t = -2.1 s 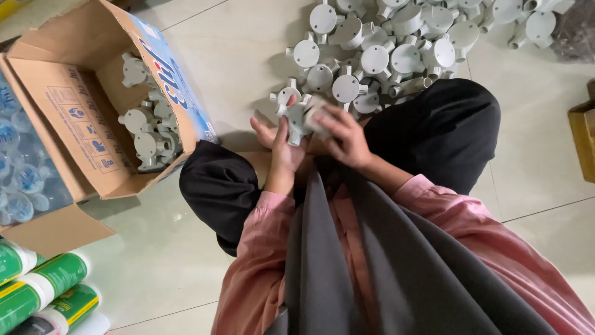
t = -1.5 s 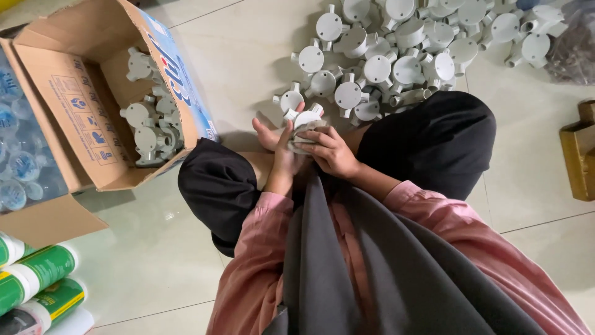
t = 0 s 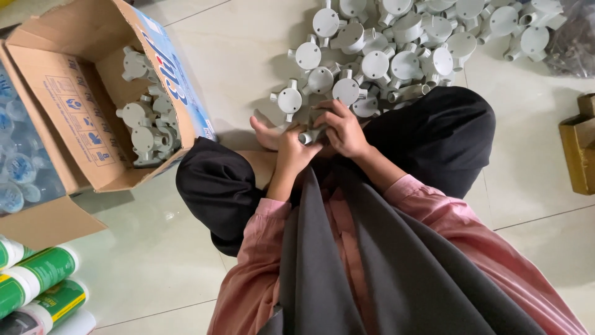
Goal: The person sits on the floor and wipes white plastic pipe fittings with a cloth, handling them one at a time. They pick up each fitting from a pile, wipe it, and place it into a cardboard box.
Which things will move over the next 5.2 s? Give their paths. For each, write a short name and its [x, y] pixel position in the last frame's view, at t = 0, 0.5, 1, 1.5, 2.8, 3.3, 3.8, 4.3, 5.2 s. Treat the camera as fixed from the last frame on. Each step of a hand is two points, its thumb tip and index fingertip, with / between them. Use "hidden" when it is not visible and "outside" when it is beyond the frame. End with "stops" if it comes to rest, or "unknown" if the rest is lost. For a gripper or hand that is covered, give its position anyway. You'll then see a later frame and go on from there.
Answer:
white round plastic pipe fitting: [312, 136] [322, 139] [297, 125] [310, 124] [309, 121] [303, 113] [292, 110] [293, 111] [300, 127]
grey-brown wiping cloth: [324, 130] [339, 125] [338, 121] [333, 108] [338, 117] [326, 112] [318, 115] [317, 114] [310, 120]
left hand: [324, 139]/[314, 131] [324, 139]/[317, 130] [294, 110]/[252, 109] [303, 117]/[310, 117] [312, 122]/[294, 117] [303, 115]/[280, 104] [293, 109]/[272, 108] [291, 106]/[269, 111] [286, 109]/[303, 108]
right hand: [331, 124]/[314, 125] [340, 114]/[327, 113] [333, 119]/[325, 116] [332, 114]/[326, 105] [336, 106]/[331, 91] [326, 120]/[320, 100] [321, 127]/[311, 115] [324, 131]/[305, 130] [314, 134]/[304, 138]

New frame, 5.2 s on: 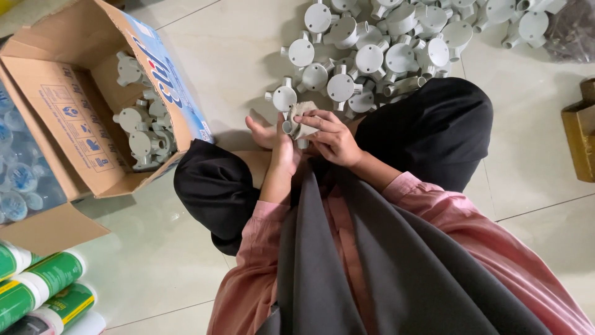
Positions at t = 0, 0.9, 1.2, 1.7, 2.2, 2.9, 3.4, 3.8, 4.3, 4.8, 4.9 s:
white round plastic pipe fitting: [297, 128] [296, 128] [293, 131] [295, 123] [287, 126] [289, 119] [301, 115] [298, 116] [291, 118] [141, 141] [147, 139]
grey-brown wiping cloth: [305, 120] [304, 111] [305, 111] [322, 111] [302, 116] [323, 123] [316, 112] [322, 108] [308, 104] [289, 145] [281, 146]
left hand: [282, 110]/[299, 108] [282, 108]/[305, 118] [277, 111]/[300, 115] [268, 108]/[281, 110] [249, 113]/[286, 116] [272, 111]/[250, 114] [283, 109]/[306, 108] [277, 108]/[310, 108] [270, 118]/[275, 114] [146, 153]/[126, 139] [151, 152]/[133, 137]
right hand: [309, 134]/[300, 138] [312, 128]/[300, 125] [308, 137]/[297, 138] [325, 131]/[319, 130] [310, 142]/[297, 146] [326, 118]/[316, 109] [317, 118]/[303, 116] [324, 111]/[311, 105] [318, 93]/[307, 82] [284, 130]/[279, 130] [275, 129]/[270, 131]

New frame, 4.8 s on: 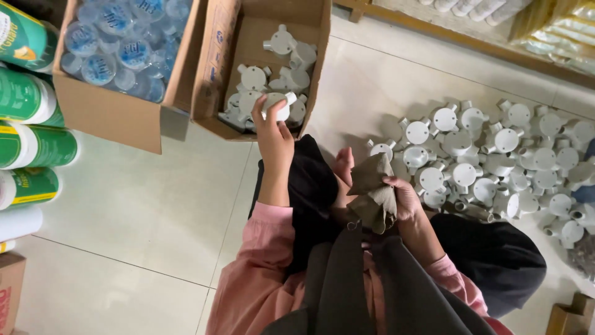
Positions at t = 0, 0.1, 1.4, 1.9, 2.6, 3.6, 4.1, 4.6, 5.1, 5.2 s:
white round plastic pipe fitting: [276, 106] [280, 108] [302, 99] stops
white round plastic pipe fitting: [380, 152] [380, 152] [379, 155] [383, 163] [405, 193] [392, 199] [408, 222] [415, 238] [416, 224] [414, 226]
grey-brown wiping cloth: [374, 193] [370, 189] [455, 190] [437, 186] [458, 190] [483, 233] [480, 207] [467, 207] [472, 210] [491, 206]
left hand: [280, 120]/[283, 100] [282, 122]/[285, 102] [388, 180]/[387, 146] [396, 177]/[384, 151] [417, 203]/[404, 180] [406, 202]/[397, 167] [422, 217]/[422, 221] [433, 246]/[435, 221] [431, 230]/[433, 205] [425, 230]/[429, 208]
right hand: [383, 180]/[372, 175] [378, 174]/[367, 171] [461, 186]/[464, 182] [437, 183]/[443, 170] [467, 198]/[480, 182] [492, 221]/[483, 211] [482, 208]/[476, 195] [460, 212]/[454, 204] [462, 212]/[461, 207] [482, 207]/[479, 201]

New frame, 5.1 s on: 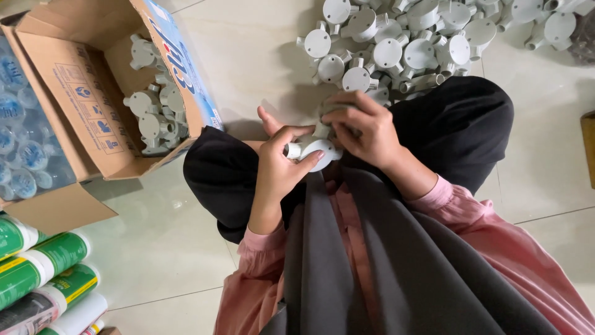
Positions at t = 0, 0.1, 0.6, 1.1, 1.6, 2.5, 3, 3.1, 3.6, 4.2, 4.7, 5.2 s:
white round plastic pipe fitting: [316, 153] [319, 155] [313, 139] [310, 157] [315, 159] [301, 143] [299, 124] [293, 129] [311, 121] [302, 117] [310, 122] [321, 129]
grey-brown wiping cloth: [337, 114] [345, 99] [344, 132] [325, 112] [320, 126] [339, 134] [339, 124] [340, 132] [343, 119] [345, 119] [357, 92] [336, 102]
left hand: [323, 153]/[311, 128] [322, 155]/[312, 132] [322, 148]/[302, 126] [315, 148]/[298, 122] [326, 150]/[313, 131] [309, 128]/[296, 116] [292, 119]/[260, 109] [289, 122]/[268, 108] [294, 137]/[277, 124] [282, 123]/[259, 111] [300, 129]/[280, 109] [287, 133]/[292, 116]
right hand: [330, 120]/[322, 118] [341, 105]/[328, 103] [341, 115]/[329, 116] [326, 142]/[319, 141] [321, 141]/[313, 139] [318, 126]/[322, 119] [326, 114]/[328, 107] [318, 125]/[321, 120] [336, 101]/[341, 99] [331, 114]/[328, 114] [349, 90]/[371, 70] [325, 105]/[320, 92]

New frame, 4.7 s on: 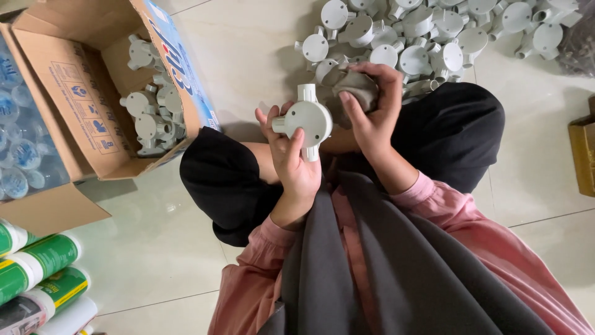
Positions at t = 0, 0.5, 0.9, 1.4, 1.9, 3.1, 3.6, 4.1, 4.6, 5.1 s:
white round plastic pipe fitting: [307, 123] [317, 129] [318, 132] [314, 137] [313, 135] [303, 131] [299, 132] [270, 136] [165, 126] [166, 144]
grey-brown wiping cloth: [353, 93] [332, 103] [327, 105] [324, 113] [324, 111] [319, 130] [320, 115] [274, 137] [268, 137] [259, 119]
left hand: [297, 130]/[277, 109] [284, 133]/[289, 116] [284, 137]/[292, 127] [297, 129]/[302, 120] [292, 128]/[298, 117] [286, 138]/[292, 102] [273, 127]/[256, 112] [237, 125]/[247, 111] [165, 121]/[138, 119] [248, 122]/[224, 99]
right hand: [346, 91]/[367, 72] [322, 105]/[317, 93] [310, 108]/[310, 95] [308, 120]/[305, 109] [309, 116]/[307, 106] [309, 137]/[306, 121] [308, 114]/[308, 104] [264, 117]/[271, 110] [262, 108]/[260, 111] [263, 92]/[252, 92]

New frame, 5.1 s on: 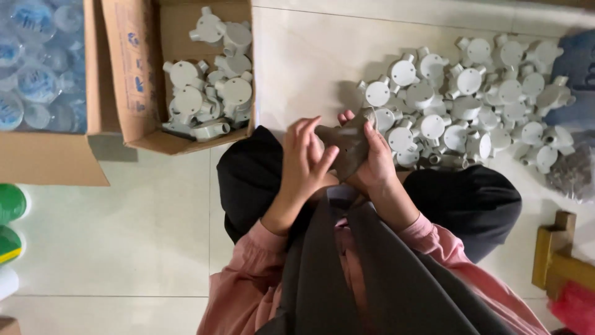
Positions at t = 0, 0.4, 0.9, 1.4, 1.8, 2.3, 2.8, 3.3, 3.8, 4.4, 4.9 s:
white round plastic pipe fitting: [401, 139] [401, 139] [398, 138] [391, 143] [383, 156] [371, 167] [367, 170] [373, 165] [383, 178] [390, 185] [386, 184]
grey-brown wiping cloth: [346, 147] [401, 163] [441, 148] [421, 140] [409, 157] [407, 156] [407, 171] [430, 166] [447, 172] [436, 167] [425, 173]
left hand: [336, 147]/[320, 117] [400, 178]/[387, 153] [399, 159]/[398, 125] [396, 158]/[394, 126] [375, 152]/[381, 136] [362, 150]/[376, 138] [358, 152]/[375, 141] [369, 160]/[376, 141] [381, 172]/[393, 155] [406, 194]/[399, 168] [393, 196]/[398, 174]
right hand: [360, 125]/[346, 120] [405, 156]/[406, 134] [441, 148]/[460, 130] [422, 143]/[436, 125] [398, 169]/[407, 148] [401, 169]/[397, 154] [401, 184]/[391, 173] [433, 174]/[423, 164] [438, 178]/[425, 171] [436, 170]/[414, 170] [428, 171]/[418, 180]

